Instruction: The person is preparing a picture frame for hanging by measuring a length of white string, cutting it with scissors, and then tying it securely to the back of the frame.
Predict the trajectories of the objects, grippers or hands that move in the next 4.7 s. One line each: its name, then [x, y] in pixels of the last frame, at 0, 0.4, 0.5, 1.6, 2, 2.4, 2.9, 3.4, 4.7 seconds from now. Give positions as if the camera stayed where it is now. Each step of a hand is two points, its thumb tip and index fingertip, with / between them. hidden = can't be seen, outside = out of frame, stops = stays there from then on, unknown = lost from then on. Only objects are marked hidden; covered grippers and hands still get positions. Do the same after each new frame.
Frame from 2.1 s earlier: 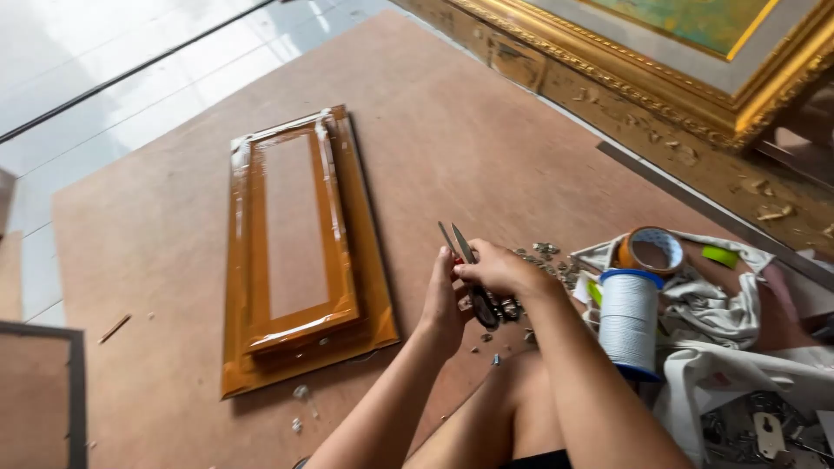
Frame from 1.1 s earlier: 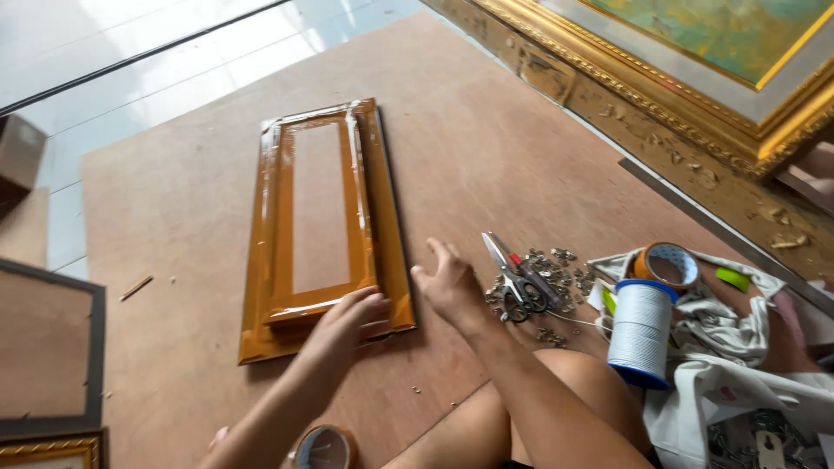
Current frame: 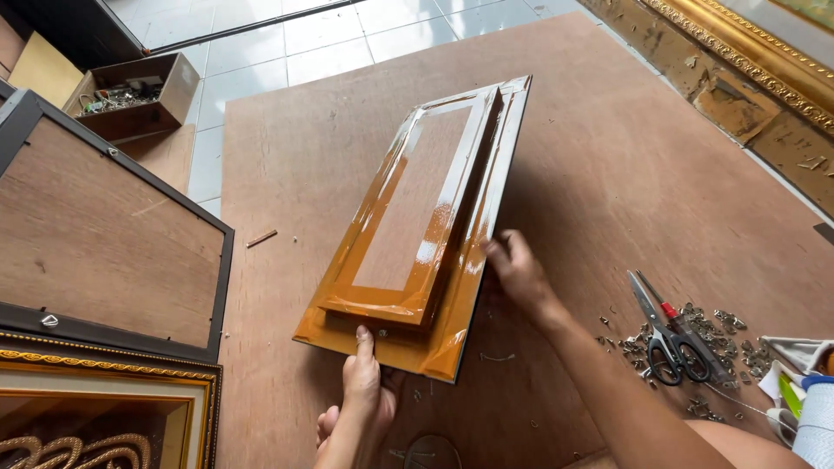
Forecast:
picture frame with brown-taped back: [414, 215] [451, 233] [462, 228] [431, 265] [419, 283] stops
blue spool of white string: [818, 423] [818, 423] [818, 423] [818, 423] [818, 423] [818, 423] outside [782, 407] [782, 407]
length of white string: [736, 401] [736, 401] [736, 401] [736, 401] [736, 401] [739, 396] [743, 388] outside [425, 249]
left hand: [359, 329]/[387, 333] [361, 330]/[385, 338] [354, 306]/[378, 312] [361, 330]/[370, 340] [336, 346]/[346, 351] [407, 372]/[382, 344] [723, 417]/[720, 381] outside [179, 276]/[175, 288]
right hand: [486, 241]/[500, 234] [534, 229]/[527, 229] [539, 231]/[548, 231] [434, 341]/[415, 344] [441, 354]/[432, 367] [627, 353]/[630, 351] [781, 414]/[788, 416] outside [722, 217]/[723, 224]

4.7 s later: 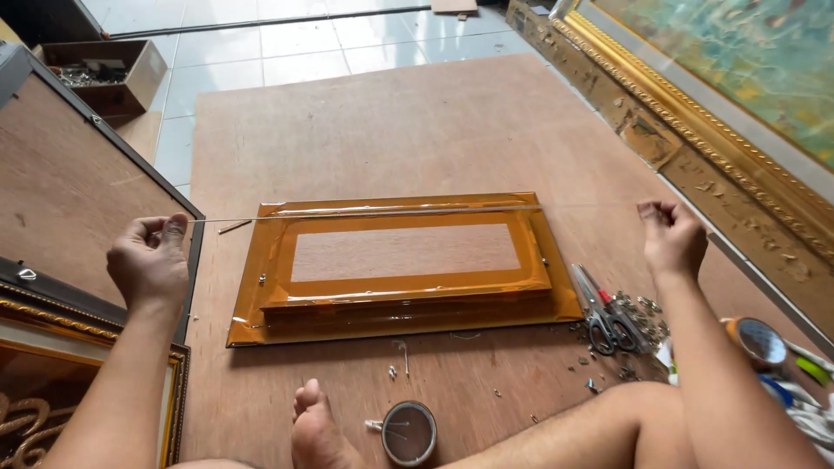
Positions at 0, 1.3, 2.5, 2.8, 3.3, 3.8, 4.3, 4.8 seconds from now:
length of white string: [417, 211] [366, 262] [431, 289] [401, 287] [432, 351] [431, 331] [427, 322] [403, 303]
left hand: [182, 216]/[173, 228] [420, 319]/[426, 274] [340, 265]/[351, 259] [254, 263]/[265, 260] [369, 294]/[305, 288] [403, 306]/[378, 280] [432, 292]/[423, 320] [339, 287]/[338, 305]
right hand: [644, 207]/[644, 213] [487, 295]/[485, 292] [500, 301]/[496, 317] [523, 294]/[521, 308] [469, 335]/[473, 342] [459, 317]/[462, 329] [452, 311]/[455, 325] [492, 302]/[492, 314]

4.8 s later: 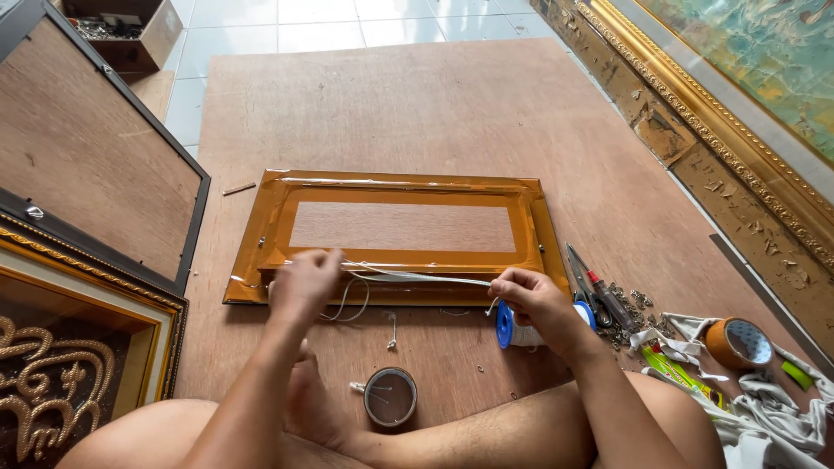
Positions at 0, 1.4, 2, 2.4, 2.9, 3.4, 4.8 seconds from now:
black-handled scissors: [589, 292] [589, 292] [589, 292] [589, 292] [572, 282] [586, 279] [406, 304]
length of white string: [404, 278] [342, 310] [344, 311] [338, 308] [334, 309] [333, 308] [321, 301]
left hand: [341, 260]/[339, 278] [457, 310]/[450, 313] [452, 306]/[453, 305] [440, 310]/[441, 309] [448, 287]/[456, 289] [429, 278]/[434, 277] [386, 259]/[388, 262]
right hand: [495, 284]/[493, 296] [453, 320]/[452, 324] [462, 305]/[462, 308] [464, 310]/[463, 305] [573, 306]/[598, 299] [579, 293]/[597, 297] [421, 337]/[413, 372]

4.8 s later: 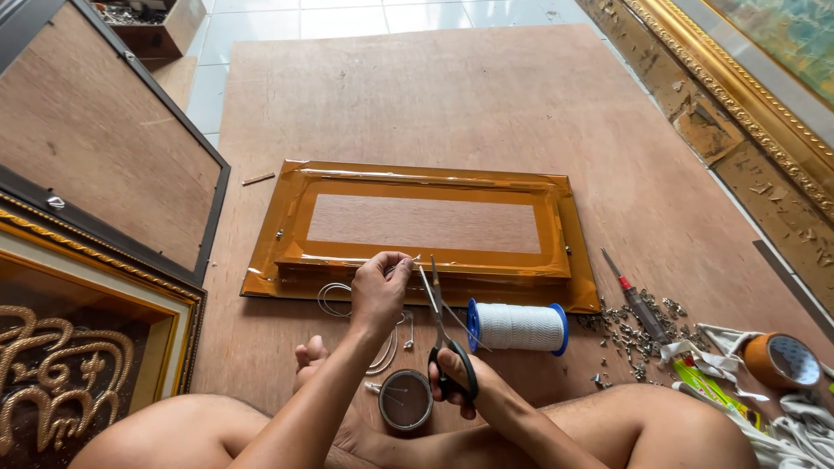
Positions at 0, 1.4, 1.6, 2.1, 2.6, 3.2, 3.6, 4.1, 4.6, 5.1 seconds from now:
black-handled scissors: [442, 332] [445, 311] [444, 314] [440, 317] [442, 319] [441, 316] [444, 314] [504, 293] [485, 317] [442, 352]
blue spool of white string: [517, 328] [517, 328] [517, 328] [517, 328] [517, 328] [517, 328] [517, 328] [542, 334] [661, 364] [661, 364]
left hand: [409, 262]/[412, 265] [433, 276]/[436, 282] [431, 278]/[435, 286] [430, 283]/[431, 291] [433, 288]/[430, 295] [429, 284]/[428, 292] [433, 282]/[434, 289] [412, 270]/[416, 272] [405, 264]/[405, 264] [411, 279]/[414, 280]
right hand: [445, 349]/[434, 381] [448, 325]/[448, 361] [440, 332]/[449, 363] [430, 343]/[457, 370] [433, 345]/[453, 371] [432, 335]/[448, 367] [434, 333]/[435, 355] [498, 280]/[477, 289] [484, 337]/[487, 322] [465, 369]/[461, 364]

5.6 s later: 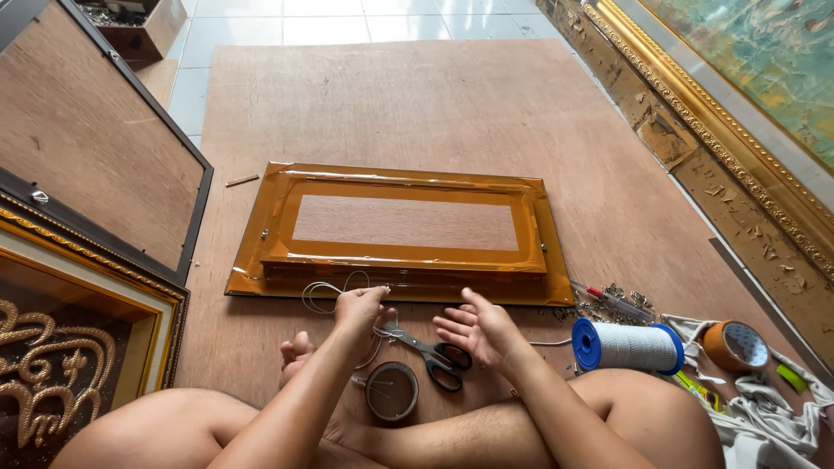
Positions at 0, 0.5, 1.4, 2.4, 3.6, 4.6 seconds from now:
picture frame with brown-taped back: [405, 231] [422, 217] [432, 218] stops
length of white string: [328, 297] [355, 306] [422, 283] [480, 257] [405, 269] [461, 295]
left hand: [388, 291]/[383, 294] [405, 286]/[400, 290] [423, 281]/[423, 286] [419, 274]/[422, 283] [346, 221]/[355, 226] [425, 298]/[429, 295]
right hand: [467, 288]/[467, 307] [503, 269]/[498, 269] [444, 279]/[441, 267] [596, 243]/[590, 240] [465, 260]/[454, 259] [433, 294]/[429, 298]

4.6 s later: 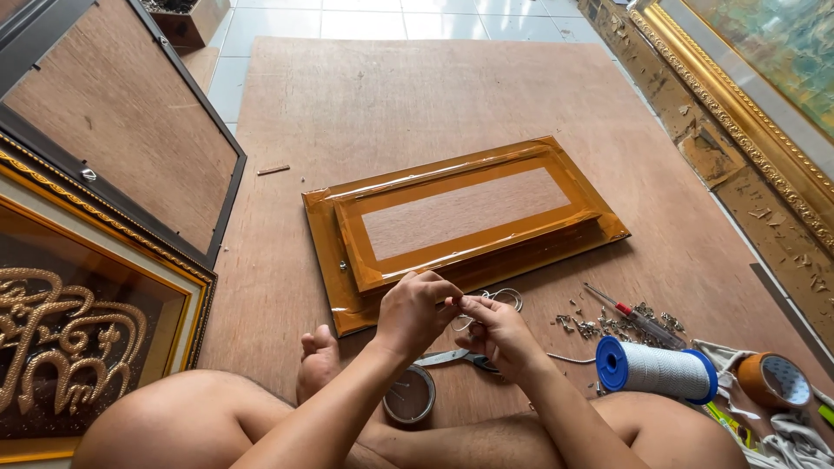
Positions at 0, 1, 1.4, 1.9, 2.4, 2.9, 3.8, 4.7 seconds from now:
picture frame with brown-taped back: [469, 221] [469, 221] [469, 221] [469, 221] [466, 223] [498, 224] [511, 221] [511, 221]
length of white string: [490, 304] [478, 303] [465, 312] [461, 313] [459, 313] [464, 320] [463, 298] [512, 305]
left hand: [454, 302]/[458, 300] [441, 281]/[439, 275] [460, 294]/[458, 285] [404, 255]/[396, 255] [342, 260]/[314, 267] [389, 280]/[367, 282] [413, 294]/[418, 297] [418, 294]/[419, 294]
right hand: [462, 300]/[456, 302] [501, 289]/[502, 276] [457, 290]/[443, 270] [460, 288]/[457, 286] [463, 289]/[460, 287] [461, 285]/[461, 282] [450, 297]/[451, 294] [436, 298]/[440, 298]

